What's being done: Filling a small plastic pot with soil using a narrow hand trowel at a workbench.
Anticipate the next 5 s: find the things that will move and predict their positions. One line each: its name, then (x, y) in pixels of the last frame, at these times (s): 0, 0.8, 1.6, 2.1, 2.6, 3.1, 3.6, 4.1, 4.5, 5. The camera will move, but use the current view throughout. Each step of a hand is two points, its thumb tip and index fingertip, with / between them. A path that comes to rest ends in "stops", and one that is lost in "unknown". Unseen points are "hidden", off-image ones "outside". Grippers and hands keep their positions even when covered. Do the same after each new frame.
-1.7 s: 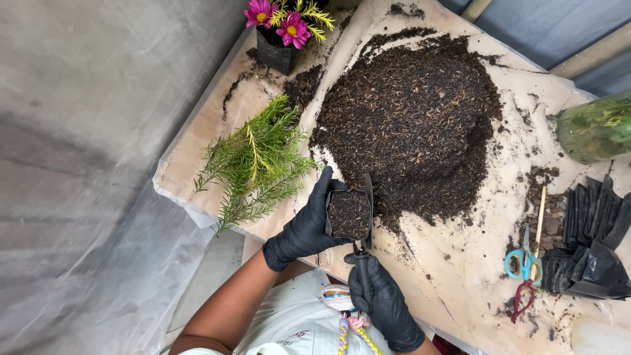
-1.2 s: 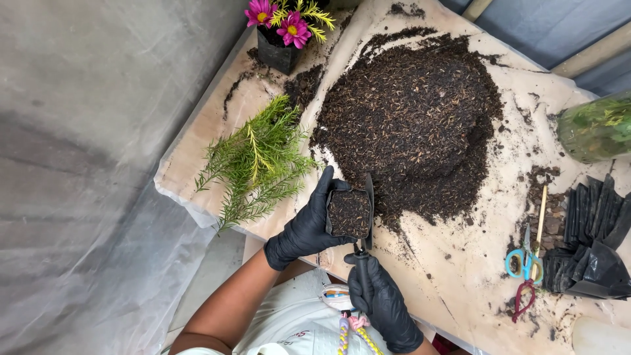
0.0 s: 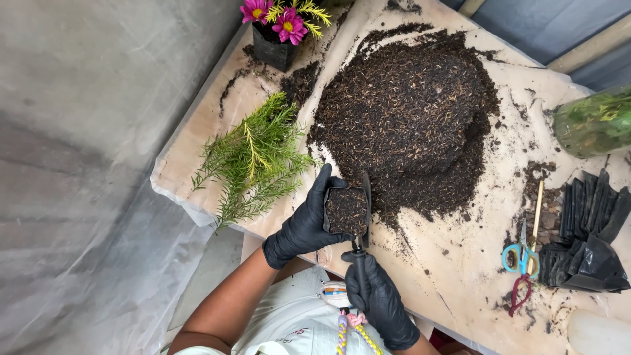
left hand: (353, 238)/(326, 168) (353, 238)/(326, 169) (353, 245)/(326, 170) (352, 245)/(324, 169) (348, 237)/(319, 163) (347, 233)/(317, 158) (348, 236)/(326, 171) (349, 241)/(328, 167) (349, 239)/(323, 167) (347, 248)/(329, 170)

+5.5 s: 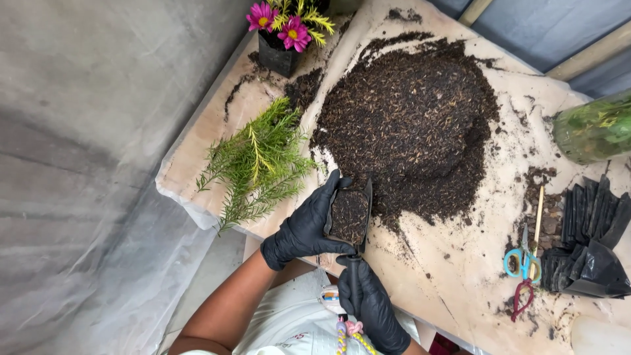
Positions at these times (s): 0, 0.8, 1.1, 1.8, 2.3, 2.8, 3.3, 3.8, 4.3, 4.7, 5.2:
narrow black hand trowel: (361, 246) (361, 248) (364, 245) (359, 247) (411, 233) (399, 265) (412, 250) (381, 250) (364, 248) (415, 234) (490, 235)
left hand: (352, 253)/(334, 174) (351, 245)/(333, 171) (350, 244)/(332, 170) (351, 244)/(333, 171) (349, 246)/(333, 172) (344, 247)/(333, 173) (342, 243)/(333, 170) (330, 262)/(302, 179) (345, 270)/(317, 193) (344, 247)/(325, 175) (348, 247)/(339, 171)
right hand: (361, 263)/(337, 269) (363, 265)/(339, 262) (363, 264)/(339, 261) (363, 262)/(337, 257) (409, 257)/(389, 247) (427, 274)/(422, 247) (439, 269)/(435, 238) (383, 267)/(355, 261) (365, 264)/(348, 277) (413, 255)/(391, 244) (480, 258)/(471, 234)

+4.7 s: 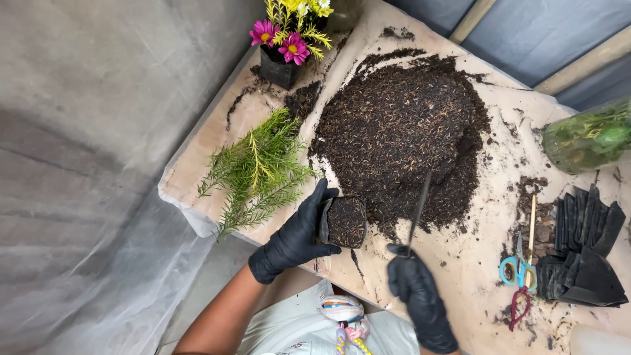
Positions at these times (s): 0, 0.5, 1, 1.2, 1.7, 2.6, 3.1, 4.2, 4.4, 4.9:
small black plastic pot of soil: (344, 222) (347, 222) (343, 204) (346, 204) (342, 209) (347, 221) stops
narrow black hand trowel: (410, 240) (483, 240) (500, 243) (498, 244) (485, 245) (370, 260) (367, 258) (372, 254) (365, 255) (364, 256)
left hand: (341, 252)/(322, 182) (345, 253)/(335, 177) (352, 239)/(316, 162) (353, 245)/(319, 167) (354, 243)/(314, 166) (353, 260)/(312, 187) (354, 266)/(322, 190) (353, 255)/(325, 187) (351, 258)/(321, 187) (350, 261)/(324, 183)
right hand: (409, 260)/(387, 250) (474, 263)/(465, 240) (489, 268)/(475, 245) (488, 270)/(475, 247) (471, 268)/(455, 248) (373, 278)/(346, 276) (372, 273)/(345, 275) stops

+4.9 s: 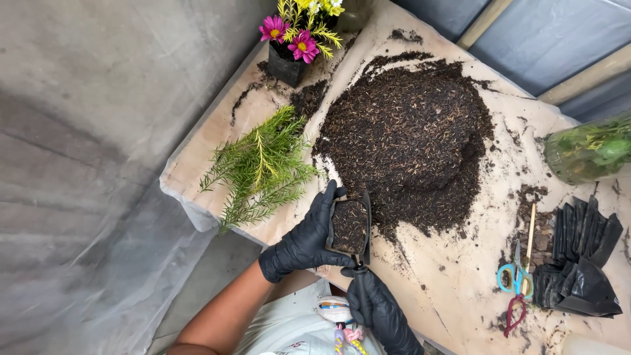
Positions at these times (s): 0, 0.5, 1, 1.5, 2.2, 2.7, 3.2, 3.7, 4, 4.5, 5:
narrow black hand trowel: (364, 257) (367, 255) (367, 253) (372, 253) (386, 248) (408, 243) (392, 255) (366, 259) (371, 258) (360, 260) (363, 256)
left hand: (351, 262)/(329, 182) (352, 257)/(339, 189) (352, 259)/(327, 185) (353, 262)/(332, 191) (346, 262)/(342, 183) (360, 255)/(324, 216) (339, 246)/(309, 182) (345, 247)/(316, 176) (347, 248)/(322, 172) (346, 251)/(328, 173) (349, 253)/(336, 178)
right hand: (369, 272)/(343, 271) (370, 272)/(342, 269) (371, 270)/(343, 268) (376, 269)/(349, 270) (388, 266)/(367, 275) (410, 262)/(382, 254) (396, 273)/(367, 270) (372, 278)/(344, 278) (377, 278)/(348, 275) (364, 276)/(337, 275) (367, 274)/(340, 270)

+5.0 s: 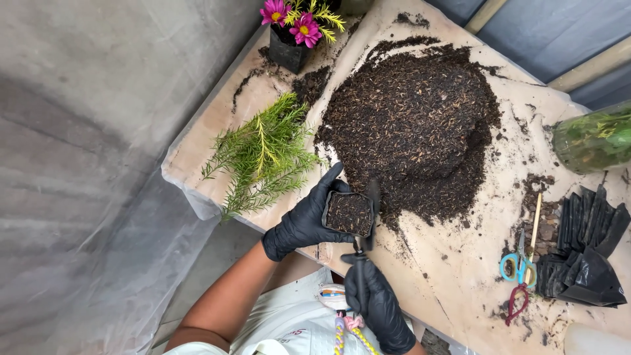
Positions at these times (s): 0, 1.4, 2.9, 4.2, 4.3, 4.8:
small black plastic pot of soil: (349, 213) (345, 211) (349, 221) (333, 204) (330, 201) (326, 199)
narrow black hand trowel: (366, 245) (363, 243) (380, 244) (360, 244) (365, 242) (355, 240)
left hand: (352, 240)/(339, 166) (352, 238)/(328, 163) (320, 202)/(354, 175) (340, 230)/(303, 159) (338, 228)/(300, 157) (337, 226)/(297, 156)
right hand: (370, 262)/(343, 258) (368, 261)/(343, 255) (403, 253)/(397, 231) (366, 267)/(348, 254) (364, 266)/(346, 252) (356, 266)/(340, 251)

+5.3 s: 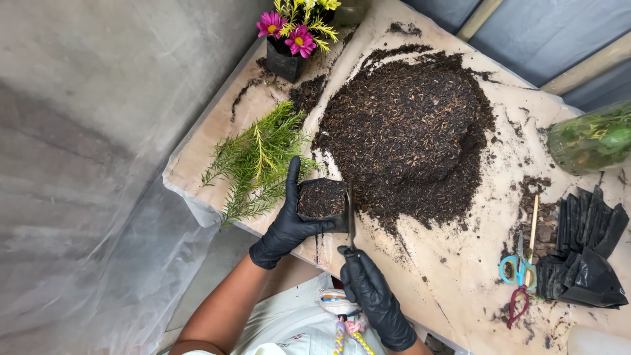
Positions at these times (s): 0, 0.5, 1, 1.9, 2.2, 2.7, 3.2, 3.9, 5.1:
small black plastic pot of soil: (322, 201) (324, 204) (348, 208) (352, 217) (353, 217) (341, 220) (344, 221) (332, 200) (314, 193)
narrow black hand trowel: (352, 238) (352, 239) (374, 243) (447, 253) (420, 288) (409, 245) (409, 228) (467, 199) (411, 257)
left hand: (332, 228)/(294, 161) (336, 232)/(298, 162) (361, 233)/(323, 167) (353, 245)/(330, 176) (354, 242)/(335, 177) (346, 244)/(322, 174) (346, 247)/(325, 177) (339, 227)/(300, 152) (325, 223)/(276, 144)
right hand: (354, 264)/(339, 250) (357, 264)/(342, 251) (372, 263)/(352, 254) (455, 274)/(454, 259) (443, 302)/(436, 296) (431, 263)/(423, 252) (424, 237)/(420, 226) (487, 216)/(469, 221) (450, 282)/(435, 259)

